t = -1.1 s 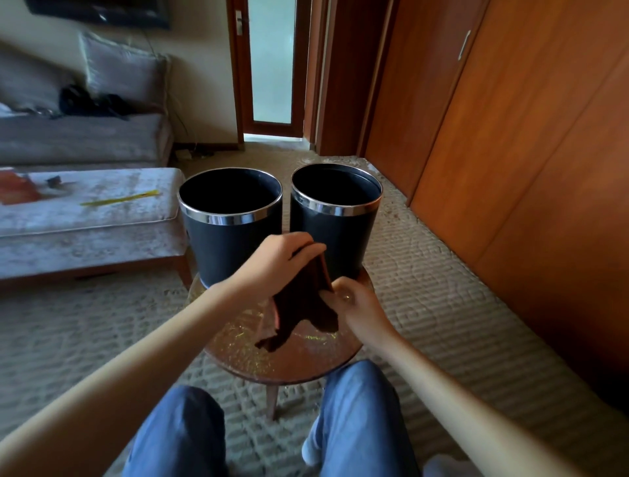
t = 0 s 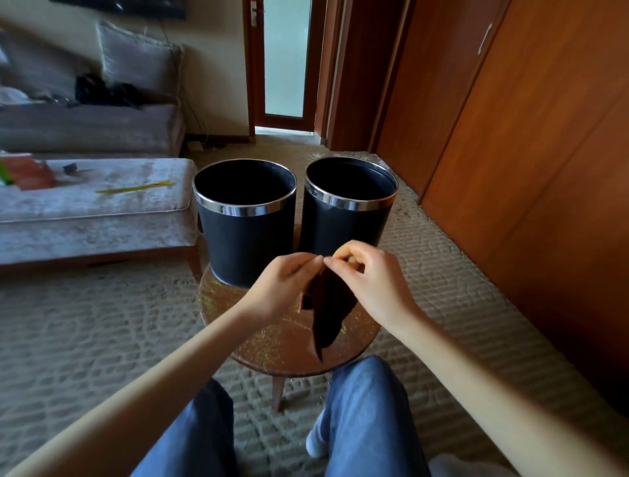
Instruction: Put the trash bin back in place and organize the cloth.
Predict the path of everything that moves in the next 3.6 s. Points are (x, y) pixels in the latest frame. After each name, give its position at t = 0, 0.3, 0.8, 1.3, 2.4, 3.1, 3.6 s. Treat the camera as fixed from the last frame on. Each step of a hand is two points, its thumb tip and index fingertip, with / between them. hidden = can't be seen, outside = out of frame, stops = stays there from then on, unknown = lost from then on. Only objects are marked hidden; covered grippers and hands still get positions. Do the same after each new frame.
brown cloth: (331, 305) (324, 311) (332, 292) (326, 337) (327, 322) (314, 350) (318, 350)
left hand: (323, 257)/(333, 272) (323, 265)/(332, 270) (298, 249)/(310, 263) (322, 306)/(334, 313) (285, 301)/(300, 289) (295, 330)/(301, 334) (303, 358)/(300, 331)
right hand: (327, 258)/(333, 268) (327, 257)/(337, 273) (352, 260)/(352, 245) (377, 281)/(362, 292) (368, 309)/(356, 317) (335, 345)/(327, 344) (334, 371)/(338, 352)

